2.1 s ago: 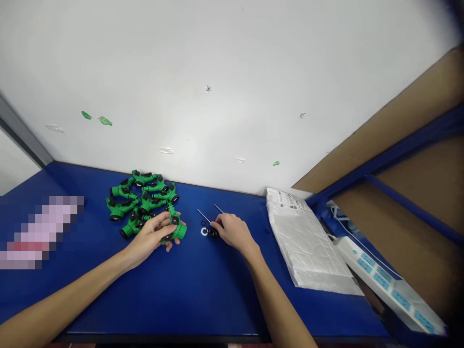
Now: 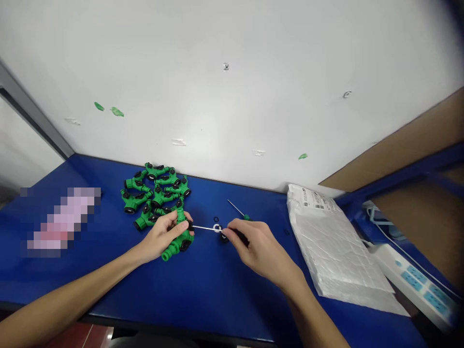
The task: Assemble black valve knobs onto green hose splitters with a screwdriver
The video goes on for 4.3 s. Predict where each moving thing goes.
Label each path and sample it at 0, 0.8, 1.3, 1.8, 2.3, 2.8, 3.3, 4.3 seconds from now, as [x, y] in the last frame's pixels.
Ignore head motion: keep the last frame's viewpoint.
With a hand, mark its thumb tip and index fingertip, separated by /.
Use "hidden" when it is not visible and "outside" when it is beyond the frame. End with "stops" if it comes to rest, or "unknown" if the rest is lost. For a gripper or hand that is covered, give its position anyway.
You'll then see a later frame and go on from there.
green hose splitter with black knobs: [179, 236] [182, 245] [182, 247] [181, 248] [183, 248] [188, 254] [188, 254] [190, 260]
red-handled screwdriver: [223, 231] [227, 235] [229, 237] [225, 239] [230, 238] [214, 250] [210, 255] [212, 251]
left hand: [193, 222]/[193, 223] [193, 228]/[194, 230] [194, 229]/[195, 230] [193, 229]/[194, 229] [195, 231]/[197, 231] [200, 236]/[199, 238] [201, 240]/[199, 238] [207, 245]/[202, 245]
right hand: [225, 229]/[230, 241] [227, 232]/[231, 236] [231, 232]/[232, 237] [225, 239]/[229, 247] [218, 240]/[224, 250] [205, 242]/[201, 248] [206, 242]/[202, 249] [205, 252]/[203, 250]

